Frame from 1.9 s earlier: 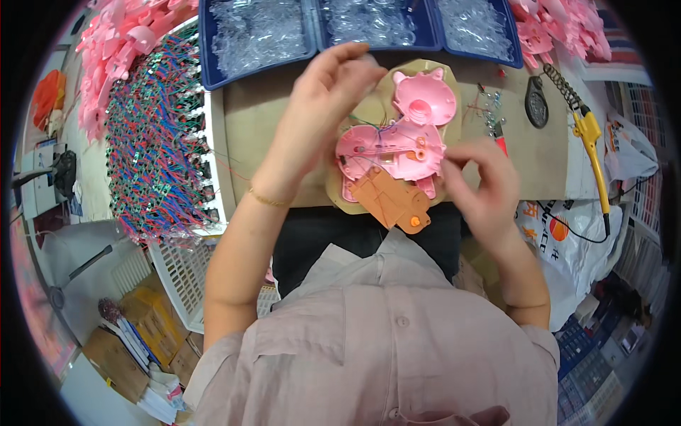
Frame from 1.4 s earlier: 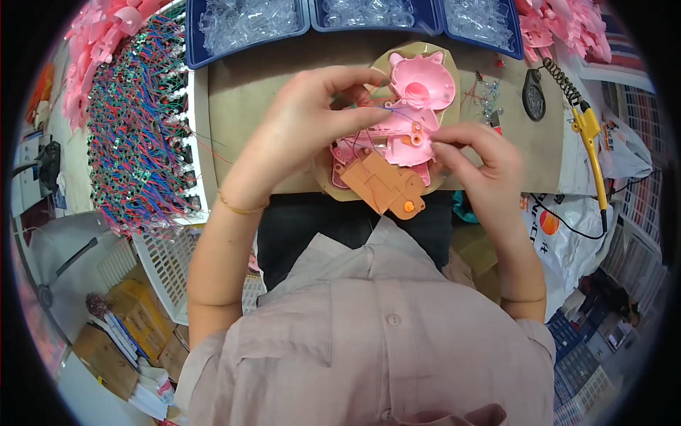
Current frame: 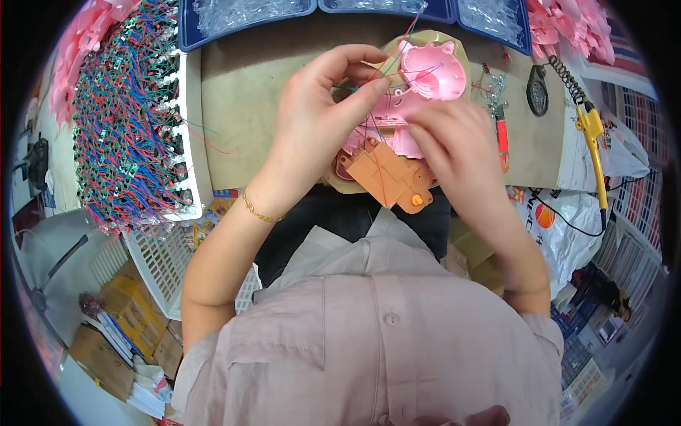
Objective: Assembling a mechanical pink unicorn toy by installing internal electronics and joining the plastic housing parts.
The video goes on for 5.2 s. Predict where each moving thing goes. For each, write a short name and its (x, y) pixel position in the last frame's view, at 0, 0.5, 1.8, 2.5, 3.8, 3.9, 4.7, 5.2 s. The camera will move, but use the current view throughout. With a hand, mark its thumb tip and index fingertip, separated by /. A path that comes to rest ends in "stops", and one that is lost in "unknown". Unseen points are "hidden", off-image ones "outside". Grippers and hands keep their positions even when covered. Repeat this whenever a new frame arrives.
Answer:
orange plastic gearbox: (388, 176) (401, 138) (415, 127) (409, 131) stops
wire harness with round speaker and circuit board: (388, 77) (385, 61) (350, 74) (350, 74) (418, 94) (420, 94) (410, 92) (427, 93)
left hand: (389, 86)/(383, 58) (388, 70)/(381, 47) (389, 149)/(406, 118) (350, 124)/(324, 98) (391, 117)/(392, 105) (390, 115)/(391, 103) (389, 98)/(385, 91) (393, 120)/(393, 101)
right hand: (411, 143)/(413, 125) (430, 159)/(415, 106) (434, 152)/(449, 113) (408, 80)/(401, 52) (437, 77)/(432, 59) (439, 79)/(436, 60) (435, 97)/(430, 82) (414, 161)/(419, 148)

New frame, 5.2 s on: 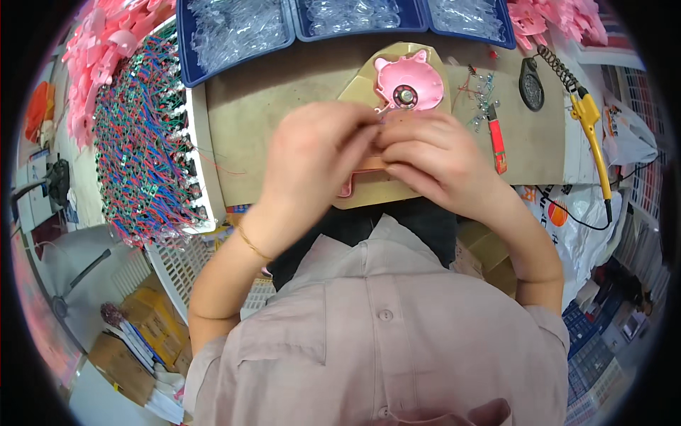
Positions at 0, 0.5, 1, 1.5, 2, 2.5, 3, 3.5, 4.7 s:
wire harness with round speaker and circuit board: (398, 105) (393, 123) (397, 124) (402, 113) (400, 118) (388, 123) stops
left hand: (368, 136)/(367, 117) (367, 171)/(379, 147) (374, 161)/(381, 139) (401, 166)/(402, 146) (386, 168)/(392, 148) (377, 181)/(394, 159) (375, 188)/(395, 160) (383, 189)/(393, 167) (108, 43)/(99, 32)
right hand: (394, 171)/(394, 158) (434, 163)/(434, 144) (429, 152)/(427, 142) (440, 175)/(431, 154) (462, 152)/(461, 149) (438, 195)/(445, 189) (440, 146)/(436, 134) (435, 153)/(435, 141) (408, 11)/(400, 10)

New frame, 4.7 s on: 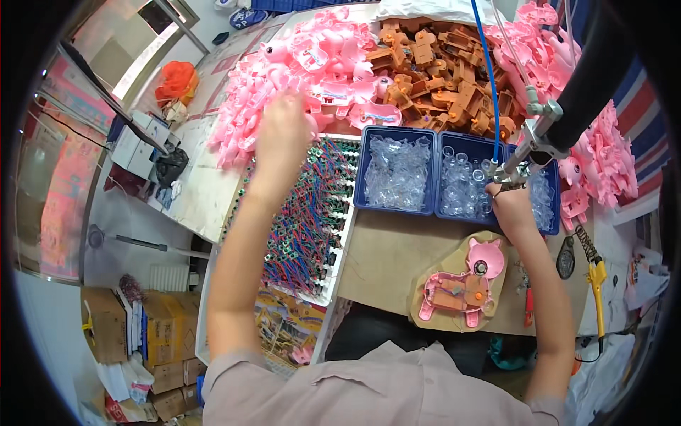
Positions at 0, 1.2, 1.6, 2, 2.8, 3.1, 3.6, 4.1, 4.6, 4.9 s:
wire harness with round speaker and circuit board: (468, 284) (468, 284) (468, 284) (468, 284) (459, 273) (454, 287) hidden hidden hidden hidden
pink unicorn housing half with leg and blue linkage: hidden (424, 289) (373, 258) (394, 251) (417, 255) (436, 265) (441, 269) (443, 268) (473, 276) (475, 280)
left hand: (314, 124)/(309, 108) (336, 242)/(376, 230) (389, 321)/(374, 266) (399, 277)/(402, 243) (408, 261)/(412, 253) (432, 289)/(428, 268) (437, 294)/(434, 282) (440, 295)/(435, 280) (441, 288)/(454, 269) (463, 289)/(479, 284)
right hand: (495, 196)/(491, 194) (442, 330)/(451, 288) (373, 334)/(391, 286) (485, 306)/(496, 290) (448, 306)/(451, 297) (459, 299)/(460, 290) (447, 292)/(453, 285) (449, 293)/(456, 290) (531, 272)/(527, 254) (469, 299)/(463, 259)

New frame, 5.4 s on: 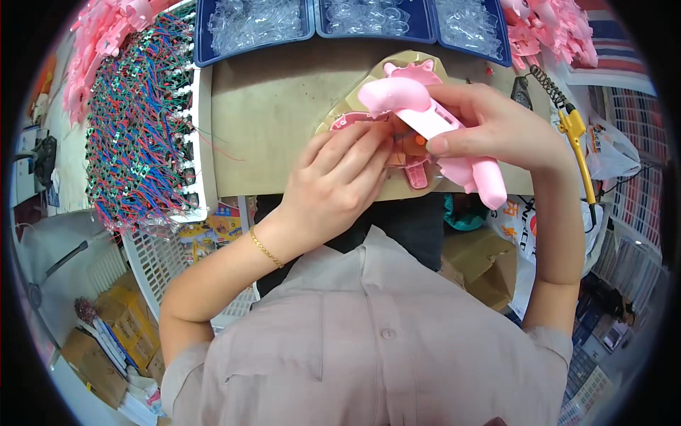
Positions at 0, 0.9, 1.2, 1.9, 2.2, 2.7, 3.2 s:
pink unicorn housing half with leg and blue linkage: (434, 126) (435, 120) (424, 116) (389, 127) (386, 127) (406, 120) (408, 127)
left hand: (378, 172)/(385, 144) (374, 187)/(393, 148) (381, 183)/(395, 155) (315, 181)/(321, 159) (325, 183)/(327, 152) (387, 169)/(413, 75) (380, 163)/(410, 113)
right hand: (433, 146)/(408, 117) (425, 143)/(417, 120) (414, 137)/(406, 101) (417, 171)/(375, 112) (412, 169)/(373, 111) (438, 144)/(450, 117) (418, 199)/(405, 212)

